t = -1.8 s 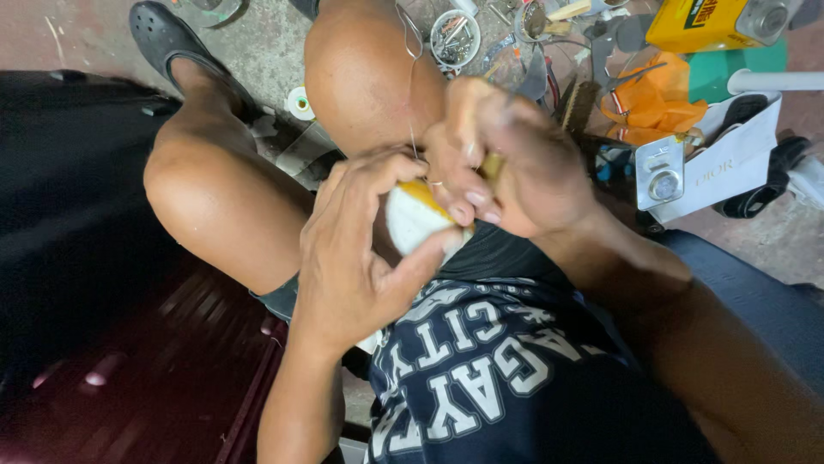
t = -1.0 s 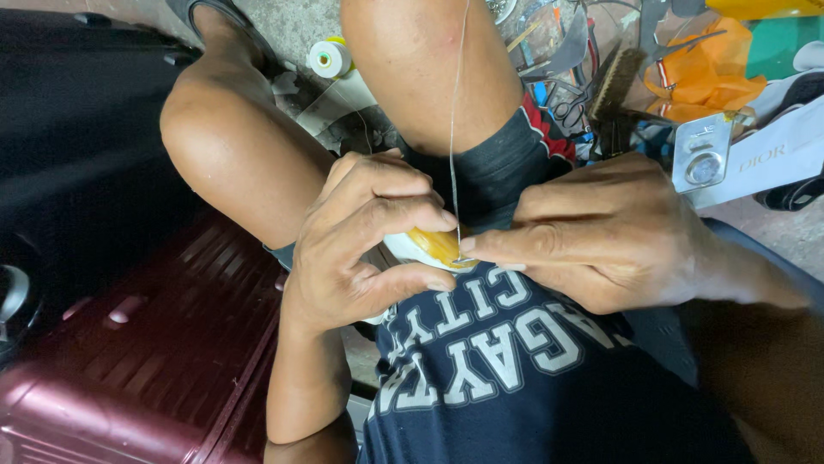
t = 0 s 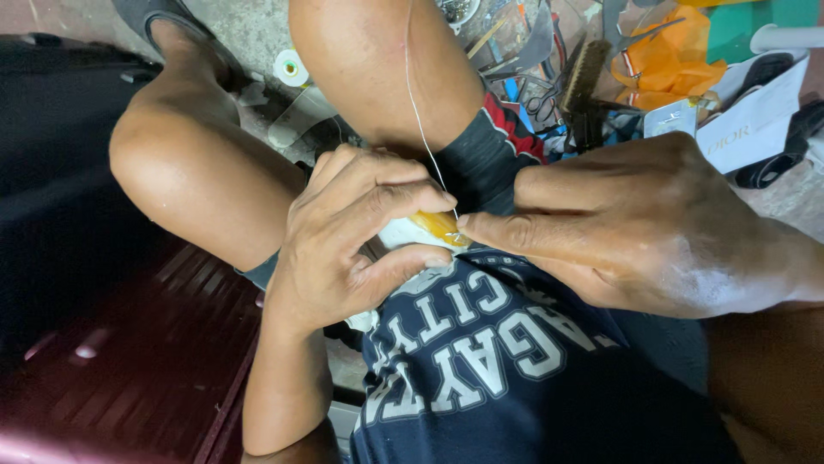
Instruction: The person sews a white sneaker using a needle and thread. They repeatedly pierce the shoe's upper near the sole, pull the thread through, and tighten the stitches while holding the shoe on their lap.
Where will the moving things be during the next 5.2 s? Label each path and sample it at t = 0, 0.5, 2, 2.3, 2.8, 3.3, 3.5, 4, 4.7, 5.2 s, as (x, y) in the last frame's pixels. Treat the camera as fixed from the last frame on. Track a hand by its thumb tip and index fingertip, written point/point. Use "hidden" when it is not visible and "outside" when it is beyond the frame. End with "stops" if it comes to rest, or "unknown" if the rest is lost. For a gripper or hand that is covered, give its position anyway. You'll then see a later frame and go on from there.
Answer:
white sneaker with gum sole: (412, 237) (431, 209) (404, 207) (401, 222) (401, 231) (358, 237) (387, 205) (342, 211) (361, 191) (363, 183)
brass-handled sewing awl: (489, 236) (515, 189) hidden hidden hidden (537, 176) stops
white sewing thread: (420, 122) (420, 122) (420, 122) (420, 122) (325, 235) (260, 312) (270, 304) (215, 330) (202, 324) (287, 330)
left hand: (454, 263)/(438, 199) (480, 210)/(465, 154) (474, 196)/(458, 135) (473, 197)/(449, 144) (470, 201)/(450, 149) (274, 249)/(268, 219) (297, 308)/(282, 265) (253, 318)/(241, 322) (316, 303)/(305, 302) (303, 312)/(328, 308)
right hand: (518, 255)/(472, 227) (567, 218)/(509, 183) (539, 181)/(504, 156) (527, 184)/(493, 159) (480, 180)/(459, 138) (396, 390)/(373, 313) (348, 297)/(339, 282) (343, 251)/(339, 240) (342, 251)/(342, 239) (326, 260)/(332, 243)

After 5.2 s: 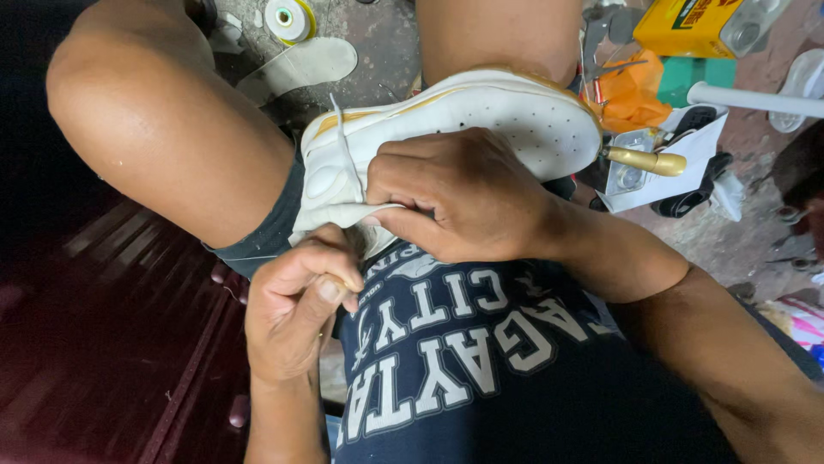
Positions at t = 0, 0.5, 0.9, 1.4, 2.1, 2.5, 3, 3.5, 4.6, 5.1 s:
white sneaker with gum sole: (444, 142) (451, 137) (451, 129) (436, 142) (438, 151) (457, 149) (345, 109) (350, 107) (436, 153) (418, 138)
brass-handled sewing awl: (644, 160) (644, 160) (644, 160) (644, 160) (644, 160) (644, 160) (644, 160) (644, 160) (644, 160) (633, 121)
white sewing thread: (345, 291) (358, 250) (341, 290) (269, 253) (269, 239) (282, 237) (267, 256) (268, 245) (256, 262) (242, 264)
left hand: (340, 277)/(359, 278) (344, 268)/(334, 254) (336, 283)/(343, 281) (377, 238)/(363, 245) (374, 210)/(370, 203) (381, 185)/(382, 176) (365, 174)/(369, 163) (374, 177)/(368, 162) (414, 177)/(412, 138) (367, 187)/(366, 155)
right hand: (377, 221)/(394, 202) (377, 226)/(392, 204) (378, 223)/(394, 202) (359, 246)/(365, 228) (375, 278)/(369, 260) (365, 270)/(361, 255) (400, 245)/(418, 200) (396, 234)/(417, 202) (377, 301)/(390, 285) (622, 146)/(640, 114)

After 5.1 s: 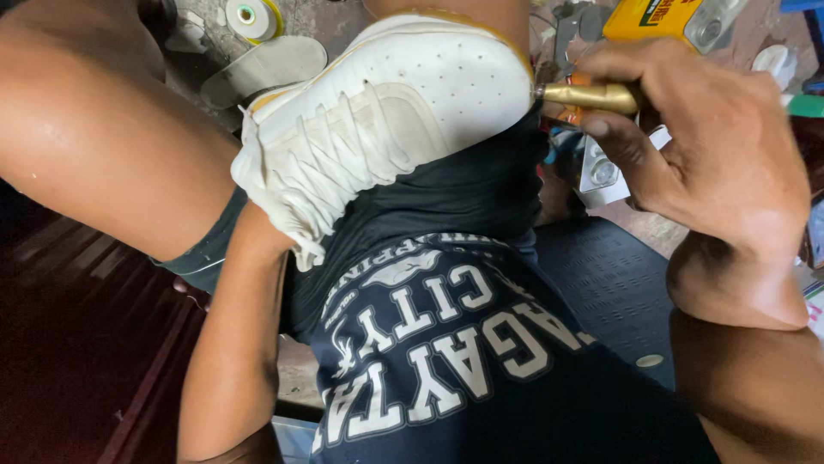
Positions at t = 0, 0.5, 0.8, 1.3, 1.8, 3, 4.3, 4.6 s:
white sneaker with gum sole: (386, 129) (372, 124) (359, 133) (353, 134) (345, 168) (329, 179) (398, 125) (413, 122)
brass-handled sewing awl: (592, 97) (591, 99) (583, 112) (581, 121) (558, 109) (545, 89) (572, 75) (577, 88)
white sewing thread: (206, 268) hidden hidden hidden (502, 105) (479, 104) (535, 62) (534, 76)
left hand: (336, 183)/(333, 149) (327, 175)/(325, 145) (323, 172)/(323, 144) (305, 162)/(307, 137) (325, 190)/(327, 171) (330, 182)/(336, 173) (273, 178)/(235, 114) (528, 96)/(517, 21)
right hand: (584, 125)/(600, 89) (578, 111)/(584, 93) (575, 112)/(577, 96) (576, 120)/(584, 105) (564, 102)/(583, 82) (524, 114)/(580, 68) (548, 90)/(617, 32) (566, 98)/(581, 59)

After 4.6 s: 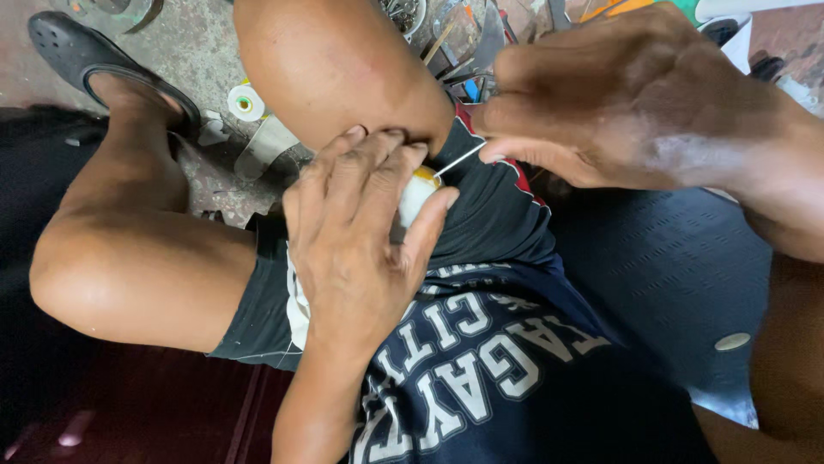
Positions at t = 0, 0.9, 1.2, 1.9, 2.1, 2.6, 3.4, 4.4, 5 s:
white sneaker with gum sole: (367, 232) (369, 236) (373, 241) (370, 241) (378, 237) (392, 225) (399, 233) (402, 239) (380, 258)
brass-handled sewing awl: (528, 126) (549, 120) hidden hidden hidden hidden hidden hidden hidden
white sewing thread: (460, 159) (477, 163) (465, 177) (469, 156) (464, 149) (484, 156) (450, 164) (423, 286) (396, 317)
left hand: (455, 186)/(415, 137) (456, 194)/(435, 164) (458, 204)/(438, 172) (454, 204)/(429, 171) (461, 216)/(433, 161) (477, 186)/(464, 138) (434, 150)/(430, 144) (375, 313)/(368, 292) (352, 348)/(352, 342)
right hand: (497, 170)/(502, 127) (529, 165)/(512, 144) (514, 172)/(487, 150) (514, 184)/(537, 124) (516, 176)/(552, 125) (517, 188)/(540, 143) (488, 184)/(487, 180) (425, 213)/(408, 200) (417, 209)/(349, 189)

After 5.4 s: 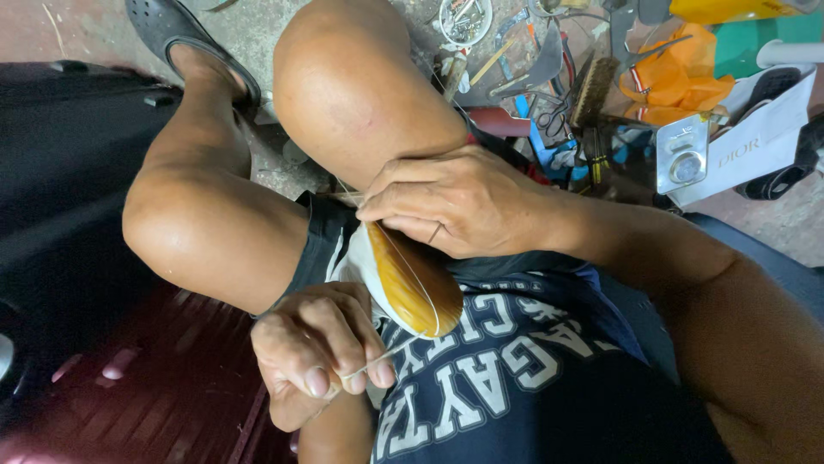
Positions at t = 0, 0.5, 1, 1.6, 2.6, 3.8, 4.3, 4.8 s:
white sneaker with gum sole: (399, 281) (393, 304) (369, 255) (385, 232) (397, 247) (395, 240) (382, 254) (398, 220)
brass-handled sewing awl: (438, 231) (400, 230) (459, 220) (585, 198) hidden (514, 203) (514, 197) (537, 120)
white sewing thread: (406, 342) (403, 380) (456, 251) (495, 244) (481, 152) (446, 230) (474, 208) (312, 318)
left hand: (334, 383)/(319, 380) (306, 426)/(306, 433) (329, 314)/(322, 305) (422, 266)/(447, 172) (489, 255)/(425, 141) (472, 245)/(379, 116) (294, 305)/(242, 256) (361, 311)/(352, 341)
right hand: (394, 225)/(365, 212) (387, 221)/(346, 219) (561, 218)/(559, 224) (540, 234)/(553, 211) (503, 122)/(509, 102) (529, 181)/(516, 135) (483, 247)/(454, 173) (476, 171)/(479, 116)

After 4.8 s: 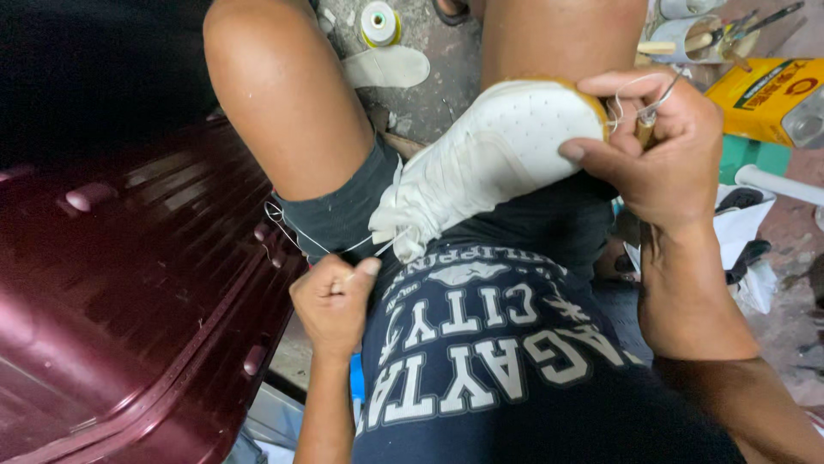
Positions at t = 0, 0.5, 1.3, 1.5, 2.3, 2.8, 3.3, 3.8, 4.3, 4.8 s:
white sneaker with gum sole: (483, 168) (472, 173) (472, 180) (475, 175) (495, 174) (492, 171) (490, 167) (505, 155) (506, 172) (496, 180)
brass-handled sewing awl: (648, 119) (630, 113) (619, 137) (612, 136) (559, 127) (551, 126) (580, 123) (711, 99) (613, 88) (553, 142)
white sewing thread: (328, 249) (334, 280) (369, 253) (374, 247) (364, 251) (373, 254) (385, 255) (599, 130) (537, 132) (377, 221)
left hand: (364, 265)/(342, 293) (301, 305)/(301, 306) (369, 256)/(350, 292) (360, 254)/(342, 293) (356, 254)/(346, 293) (375, 266)/(373, 251) (365, 269)/(349, 296) (494, 189)/(465, 110) (569, 192)/(545, 108) (363, 234)/(346, 231)
right hand: (562, 151)/(592, 99) (559, 148)/(587, 96) (549, 161)/(580, 111) (539, 163)/(565, 105) (529, 193)/(550, 88) (512, 169)/(539, 112) (517, 162)/(542, 113) (632, 120)/(641, 122) (571, 79)/(572, 115) (513, 134)/(569, 138)

